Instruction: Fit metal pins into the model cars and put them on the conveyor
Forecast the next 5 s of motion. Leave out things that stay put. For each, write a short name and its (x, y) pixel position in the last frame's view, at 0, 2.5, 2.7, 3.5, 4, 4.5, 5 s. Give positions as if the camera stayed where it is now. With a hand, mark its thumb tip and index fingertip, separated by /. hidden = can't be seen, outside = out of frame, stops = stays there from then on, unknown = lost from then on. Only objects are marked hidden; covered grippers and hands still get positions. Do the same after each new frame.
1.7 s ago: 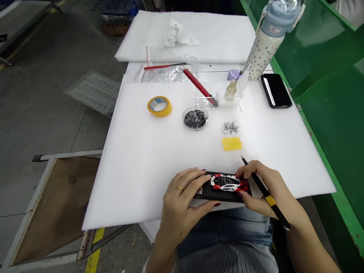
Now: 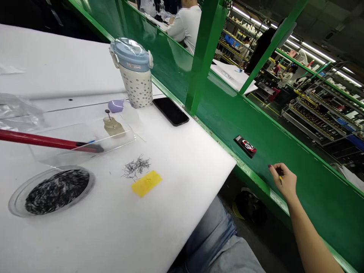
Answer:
black tweezers with yellow band: (280, 177) (163, 132) (163, 132) (161, 138) (159, 140) (158, 141) (160, 137)
right hand: (269, 166)/(272, 171) (144, 146)/(155, 144) (143, 147)/(155, 144) (142, 150)/(155, 153) (139, 153)/(155, 156) (139, 153)/(154, 157) (140, 147)/(157, 148)

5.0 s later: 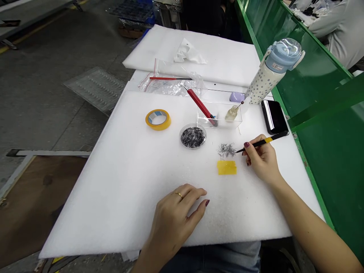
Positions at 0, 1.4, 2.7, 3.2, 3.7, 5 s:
black tweezers with yellow band: (262, 143) (262, 143) (261, 141) (261, 160) (257, 160) (258, 151)
right hand: (245, 142)/(249, 149) (242, 142)/(250, 147) (242, 140)/(251, 145) (246, 152)/(238, 153) (241, 156)/(234, 154) (240, 151)/(244, 146)

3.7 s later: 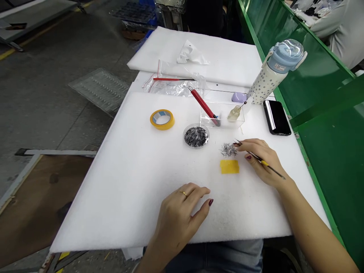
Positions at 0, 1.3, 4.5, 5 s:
black tweezers with yellow band: (259, 159) (260, 151) (284, 140) (301, 155)
right hand: (244, 155)/(237, 154) (242, 150)/(247, 146) (282, 143)/(285, 135) (290, 136)/(274, 149)

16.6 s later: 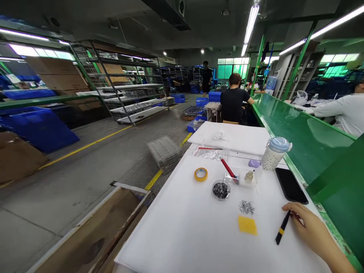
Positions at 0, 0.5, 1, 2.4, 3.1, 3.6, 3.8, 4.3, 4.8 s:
thin red and black brush: (210, 148) (210, 148) (212, 147) (231, 216) (231, 216) (229, 217) (225, 212) (204, 180) (206, 154)
right hand: (292, 215)/(282, 211) (290, 218)/(279, 213) (291, 219)/(280, 214) (251, 230)/(252, 236) (252, 228)/(253, 236) (252, 230)/(253, 237) (254, 233)/(253, 236) (258, 224)/(255, 231) (259, 221)/(259, 230)

